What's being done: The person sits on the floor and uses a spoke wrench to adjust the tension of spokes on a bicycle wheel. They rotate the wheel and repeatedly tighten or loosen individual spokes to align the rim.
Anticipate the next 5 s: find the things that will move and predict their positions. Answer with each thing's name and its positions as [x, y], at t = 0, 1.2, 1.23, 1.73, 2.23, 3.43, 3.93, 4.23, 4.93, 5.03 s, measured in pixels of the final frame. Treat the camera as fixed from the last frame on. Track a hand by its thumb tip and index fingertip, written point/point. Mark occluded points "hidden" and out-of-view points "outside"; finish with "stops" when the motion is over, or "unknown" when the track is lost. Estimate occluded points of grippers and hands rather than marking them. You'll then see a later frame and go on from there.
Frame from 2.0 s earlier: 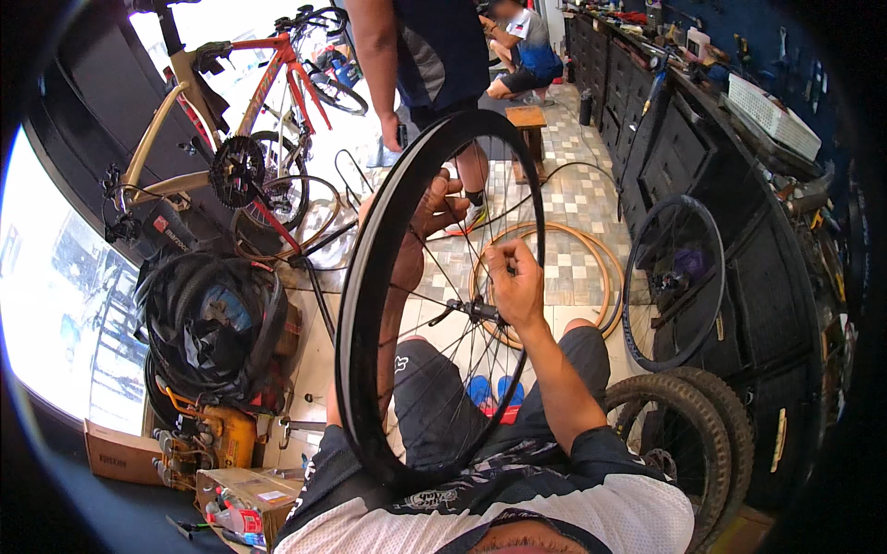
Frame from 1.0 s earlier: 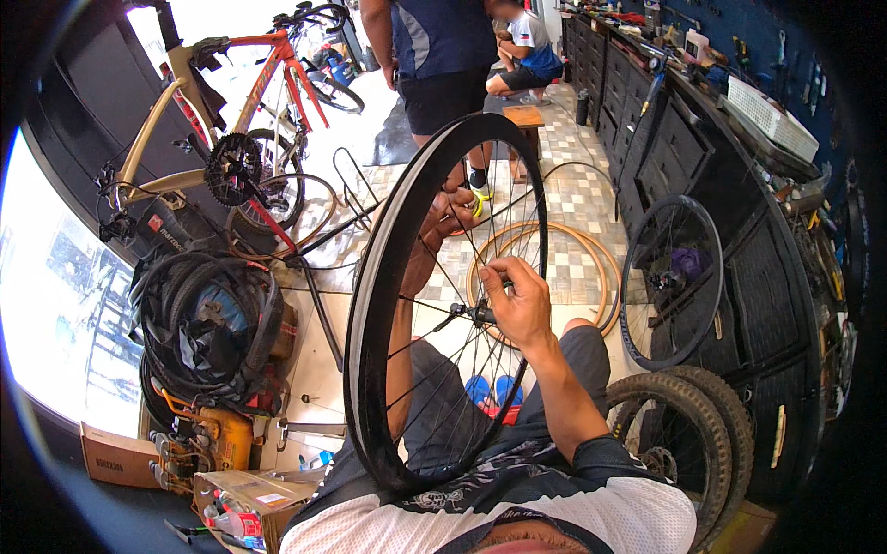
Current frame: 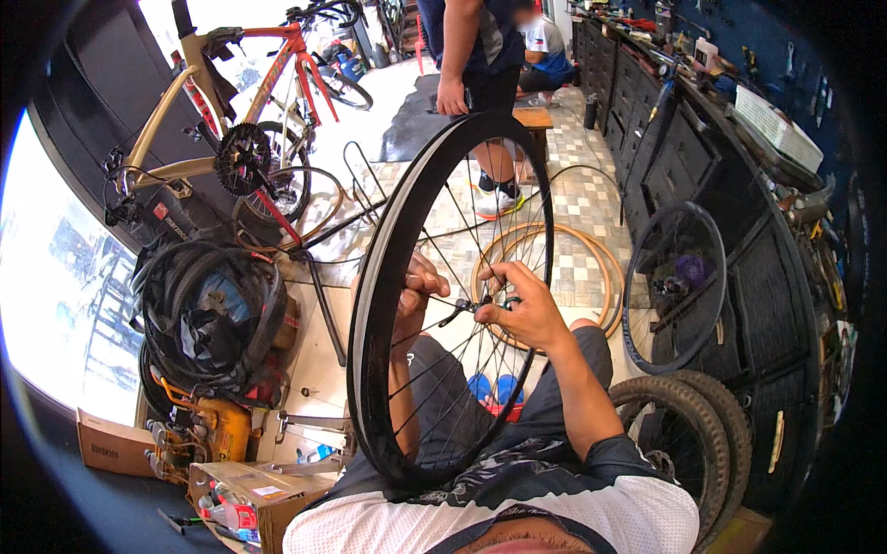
black deep-rim bicycle wheel: [457, 301] [447, 310] [447, 310] [439, 302] [459, 283] [456, 305] stops
left hand: [411, 303]/[415, 280] [398, 307]/[408, 279] [395, 307]/[408, 281] [383, 325]/[384, 298] [413, 299]/[402, 261] [457, 188]/[453, 164] [436, 177]/[449, 174] [435, 178]/[452, 171] [397, 222]/[413, 206] [375, 248]/[396, 231]
right hand: [472, 320]/[486, 276] [461, 327]/[478, 286] [460, 327]/[478, 285] [470, 315]/[479, 300] [487, 255]/[494, 255] [495, 249]/[500, 271] stops

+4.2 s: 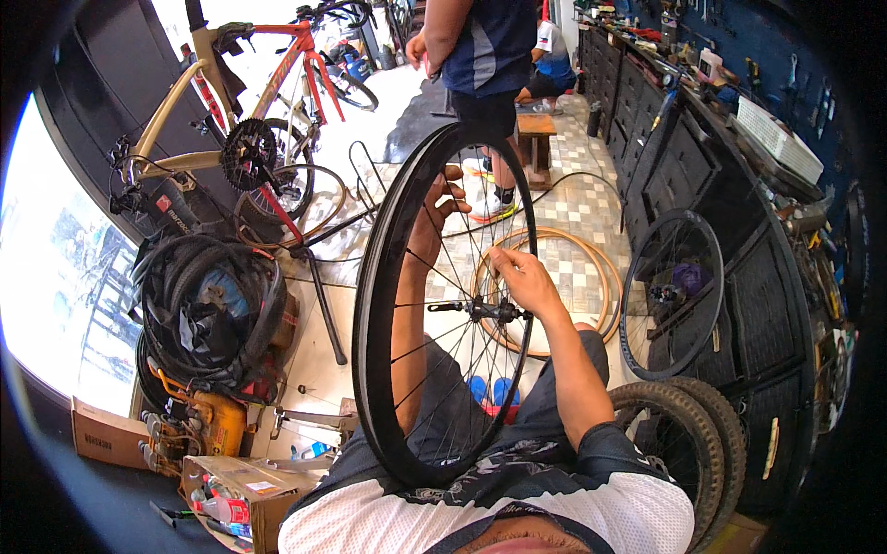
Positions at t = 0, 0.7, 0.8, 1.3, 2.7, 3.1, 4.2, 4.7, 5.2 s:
black deep-rim bicycle wheel: [453, 306] [451, 303] [452, 302] [451, 302] [463, 292] [434, 278] [381, 304] [375, 318] [359, 322]
left hand: [440, 178]/[457, 172] [401, 219]/[418, 205] [380, 244]/[400, 228] [400, 229]/[422, 227] [452, 182]/[452, 188] [418, 137]/[426, 144] unknown
right hand: [492, 250]/[499, 274] [492, 249]/[498, 272] [492, 250]/[499, 272] [498, 257]/[503, 272] [465, 346]/[462, 328] [525, 276]/[533, 258] [452, 312]/[464, 303] [447, 334]/[458, 325] [451, 339]/[465, 330]

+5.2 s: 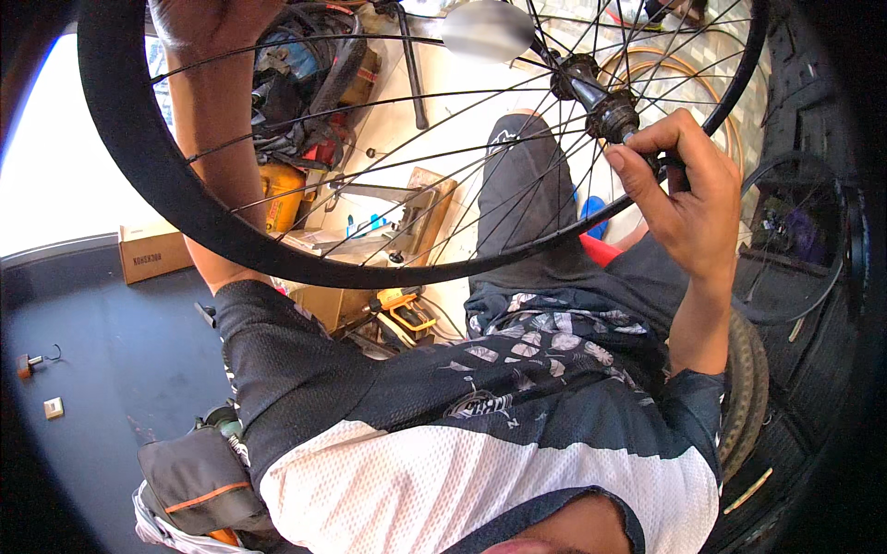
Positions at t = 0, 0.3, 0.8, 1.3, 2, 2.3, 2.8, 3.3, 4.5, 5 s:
black deep-rim bicycle wheel: [471, 76] [539, 51] [516, 63] [519, 50] [533, 24] [524, 25] [499, 28] [594, 1] [408, 6] [390, 5]
right hand: [613, 156]/[638, 153] [599, 164]/[624, 158] [741, 178]/[752, 168] unknown

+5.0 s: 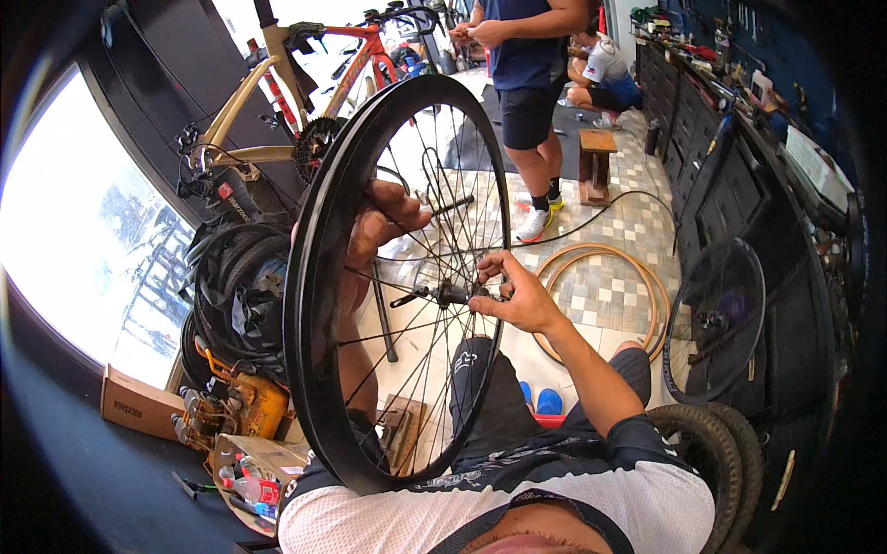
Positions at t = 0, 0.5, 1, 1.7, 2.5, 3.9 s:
black deep-rim bicycle wheel: [412, 287] [405, 283] [385, 279] [388, 269] [381, 268] [379, 270]
left hand: [362, 213]/[384, 177] [366, 202]/[383, 198] [316, 221]/[336, 195] [326, 227]/[348, 209] [337, 215]/[356, 196] [335, 232]/[353, 203]
right hand: [474, 307]/[486, 266] [479, 310]/[480, 271] [462, 272]/[456, 257] [397, 260]/[423, 268] [396, 257]/[419, 265] [385, 268]/[413, 276]

